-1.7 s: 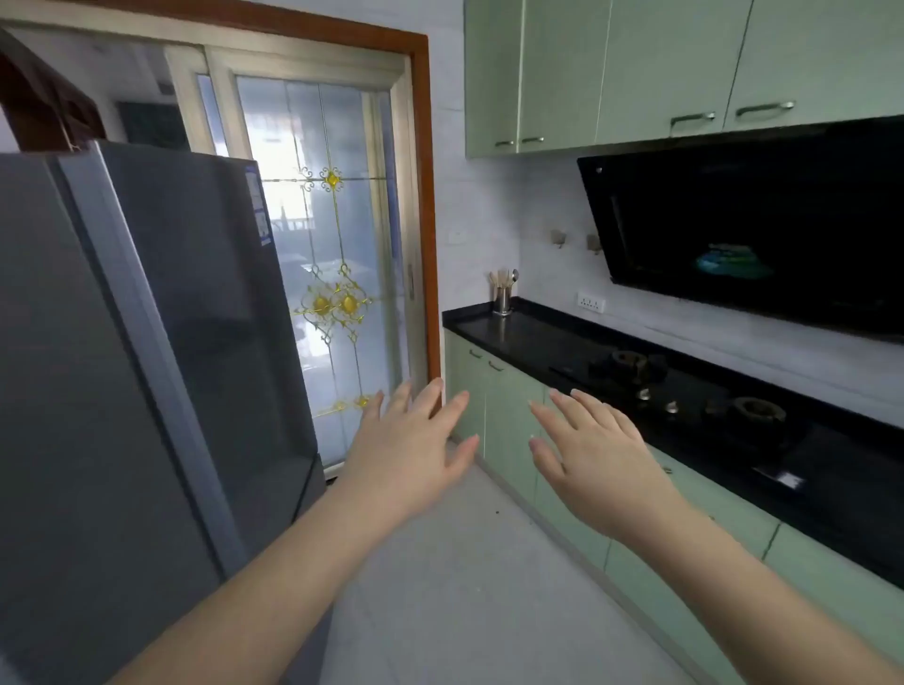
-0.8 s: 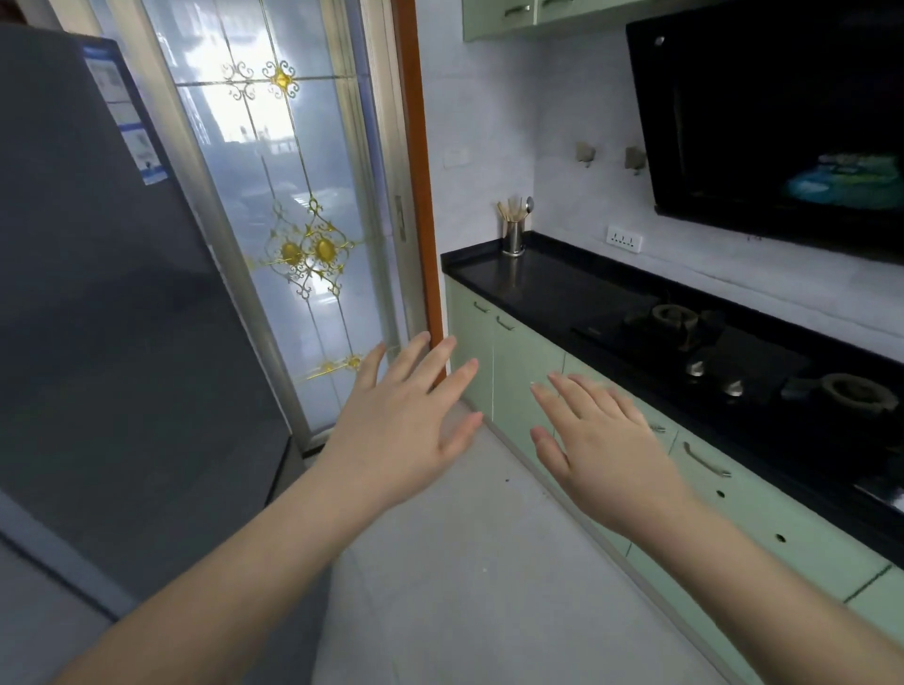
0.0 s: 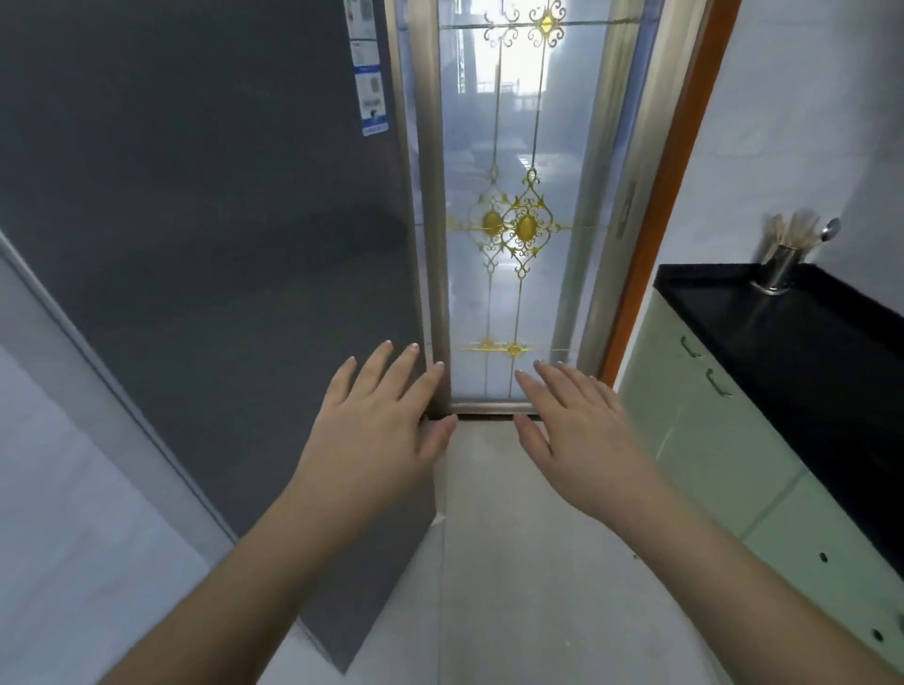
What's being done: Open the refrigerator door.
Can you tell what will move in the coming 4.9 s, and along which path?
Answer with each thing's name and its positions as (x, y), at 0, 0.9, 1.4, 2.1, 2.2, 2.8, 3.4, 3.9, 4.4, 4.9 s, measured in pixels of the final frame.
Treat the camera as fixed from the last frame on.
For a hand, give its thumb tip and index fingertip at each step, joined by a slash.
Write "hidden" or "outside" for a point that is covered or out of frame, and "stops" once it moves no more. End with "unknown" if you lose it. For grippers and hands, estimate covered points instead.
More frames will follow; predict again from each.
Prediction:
grey upper refrigerator door: (254, 240) (254, 240) (254, 240) (254, 240) (254, 240) (254, 218) (243, 216) (247, 212) (327, 212) (419, 279)
left hand: (447, 418)/(431, 375) (306, 337)/(273, 321) (239, 388)/(184, 379) (140, 394)/(56, 355) (136, 384)/(37, 342) (156, 344)/(75, 356) (151, 346)/(104, 378) (176, 356)/(130, 387) (294, 372)/(264, 395) (474, 378)/(434, 374)
right hand: (521, 411)/(515, 368) (334, 302)/(315, 283) (261, 333)/(223, 316) (105, 318)/(30, 272) (92, 320)/(9, 272) (97, 300)/outside (108, 309)/(10, 253) (132, 319)/(44, 263) (266, 322)/(198, 281) (467, 298)/(432, 269)

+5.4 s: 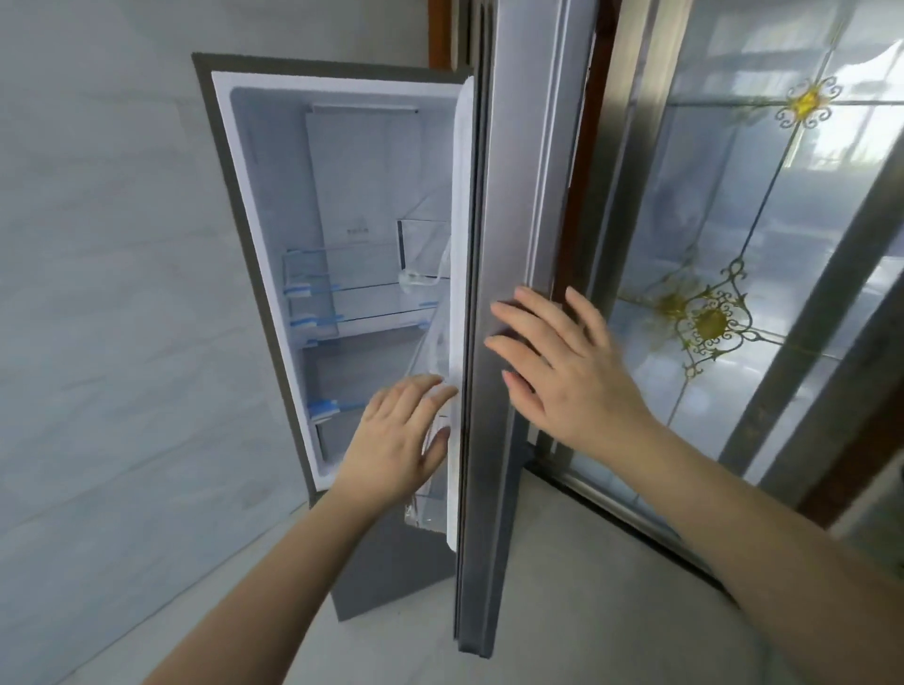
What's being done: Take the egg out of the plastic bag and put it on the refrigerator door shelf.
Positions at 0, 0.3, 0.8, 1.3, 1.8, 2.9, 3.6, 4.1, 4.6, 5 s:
grey upper refrigerator door: (501, 325) (564, 314) (598, 317) (610, 310) (628, 294) stops
left hand: (443, 428)/(447, 390) (495, 420)/(489, 387) (597, 423)/(593, 395) (581, 373)/(578, 347) (583, 368)/(593, 336) (592, 359)/(593, 323) (532, 378)/(543, 340) (485, 421)/(521, 382) (502, 684)/(614, 611) unknown
right hand: (510, 366)/(496, 331) (582, 387)/(583, 332) (639, 412)/(660, 356) (616, 408)/(641, 367) (617, 387)/(650, 358) (638, 369)/(667, 338) (562, 389)/(591, 365) (526, 443)/(572, 439) outside unknown

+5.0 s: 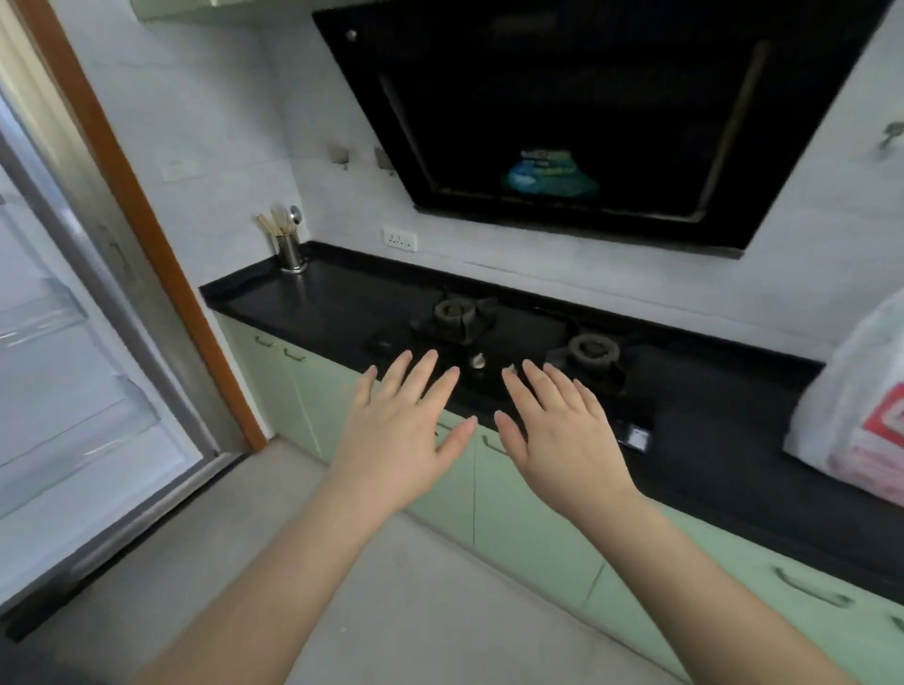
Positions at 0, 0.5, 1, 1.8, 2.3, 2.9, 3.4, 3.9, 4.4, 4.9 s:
white plastic bag with red print: (859, 410) (859, 410) (859, 410) (859, 410) (859, 410) (859, 410) outside outside outside outside
left hand: (471, 418)/(452, 370) (651, 420)/(641, 369) (797, 447)/(805, 390) outside outside outside outside outside/(902, 346) (884, 418)/(870, 366) (859, 432)/(843, 417)
right hand: (502, 414)/(513, 379) (684, 428)/(700, 399) (836, 462)/(868, 442) outside outside outside outside outside outside outside

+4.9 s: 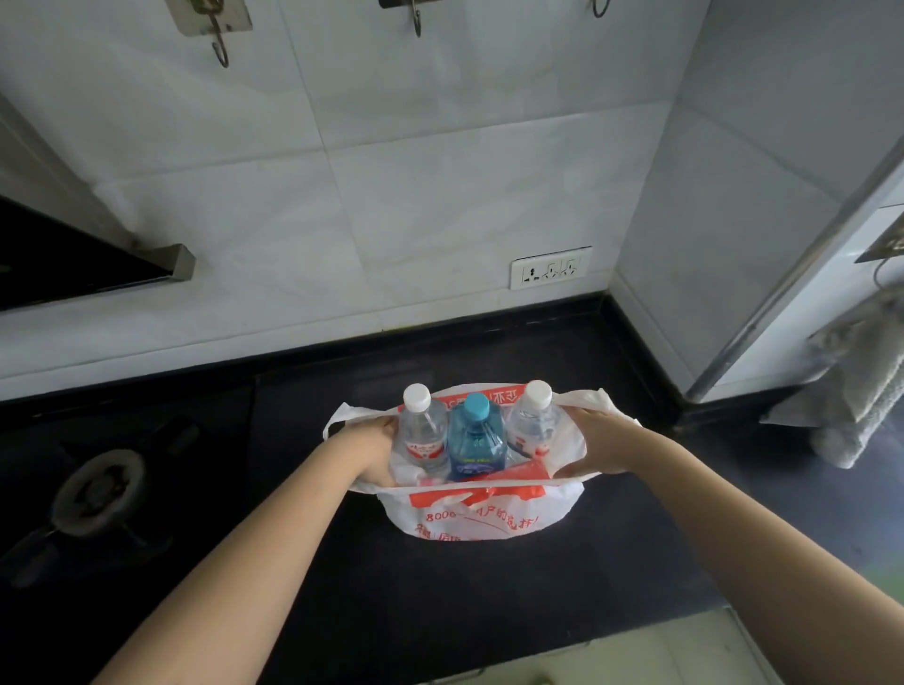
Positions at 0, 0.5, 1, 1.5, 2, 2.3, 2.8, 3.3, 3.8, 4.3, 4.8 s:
white plastic bag with red print: (480, 491) (476, 502) (481, 503) (482, 499) (475, 504) (477, 504) (469, 506) stops
left hand: (409, 484)/(405, 444) (445, 506)/(437, 457) (419, 515)/(418, 484) (395, 556)/(411, 537) (388, 558)/(401, 542) (408, 552)/(411, 537) (403, 546)/(396, 541) (421, 516)/(427, 496) (410, 512)/(417, 487) (404, 507)/(411, 479) (400, 520)/(416, 473)
right hand: (544, 472)/(537, 405) (547, 487)/(552, 438) (523, 520)/(524, 482) (535, 565)/(532, 561) (526, 577)/(528, 573) (508, 570)/(506, 540) (483, 571)/(486, 522) (445, 517)/(427, 478) (436, 519)/(419, 475) (444, 525)/(431, 497) (443, 539)/(435, 493)

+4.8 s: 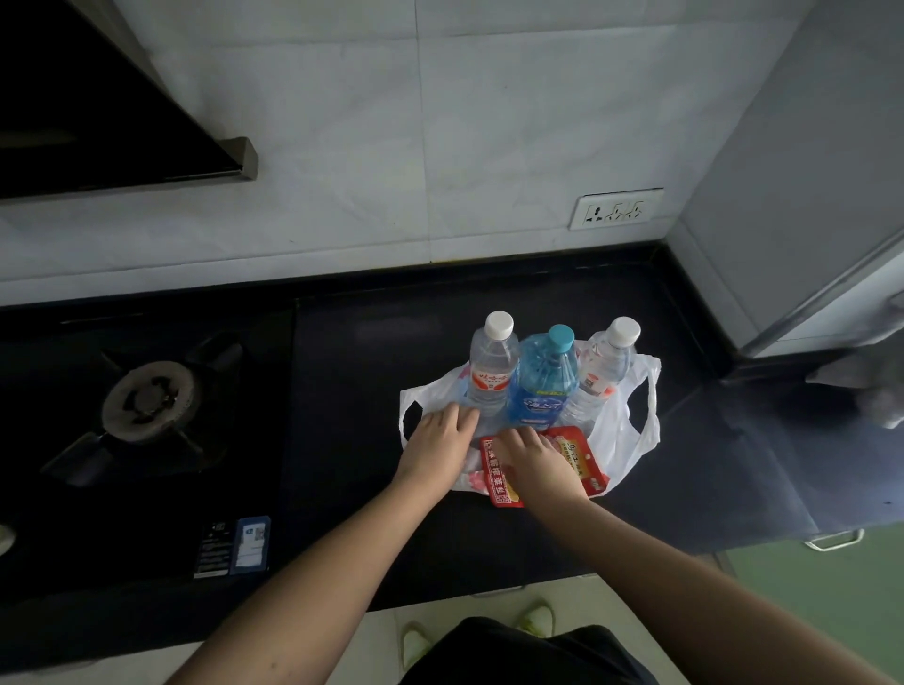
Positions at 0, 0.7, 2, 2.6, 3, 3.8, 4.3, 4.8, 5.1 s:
light brown egg: hidden (419, 461) (257, 586) outside outside hidden hidden hidden hidden
light brown egg: hidden (513, 463) (441, 502) (347, 669) outside hidden hidden hidden hidden
left hand: (457, 448)/(475, 404) (426, 481)/(419, 425) (243, 547)/(269, 517) outside unknown
right hand: (503, 467)/(495, 423) (514, 451)/(503, 438) (427, 470)/(398, 469) (303, 652)/(266, 658) outside unknown

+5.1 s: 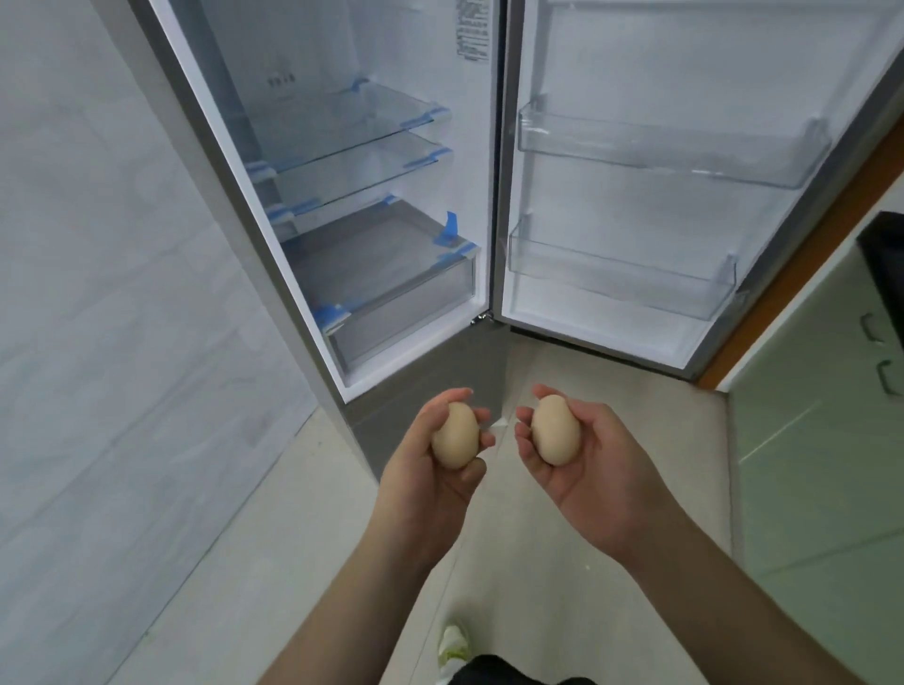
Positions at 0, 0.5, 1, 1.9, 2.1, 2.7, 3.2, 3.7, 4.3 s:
light brown egg: (455, 435) (492, 258) (596, 143) (608, 97) (611, 114) (616, 133) (614, 133) stops
light brown egg: (557, 429) (608, 253) (683, 151) (664, 98) (653, 116) (646, 136) stops
left hand: (454, 406)/(476, 394) (493, 233)/(509, 230) (595, 124)/(615, 119) (618, 110)/(634, 76) (619, 126)/(627, 109) (620, 139)/(608, 140) (626, 134)/(621, 124) (618, 107)/(614, 103) (606, 123)/(586, 117)
right hand: (559, 401)/(529, 390) (611, 229)/(589, 220) (697, 132)/(672, 117) (651, 100)/(650, 84) (639, 122)/(638, 106) (640, 136)/(637, 131) (630, 137)/(638, 127) (666, 114)/(671, 111) (686, 127)/(684, 113)

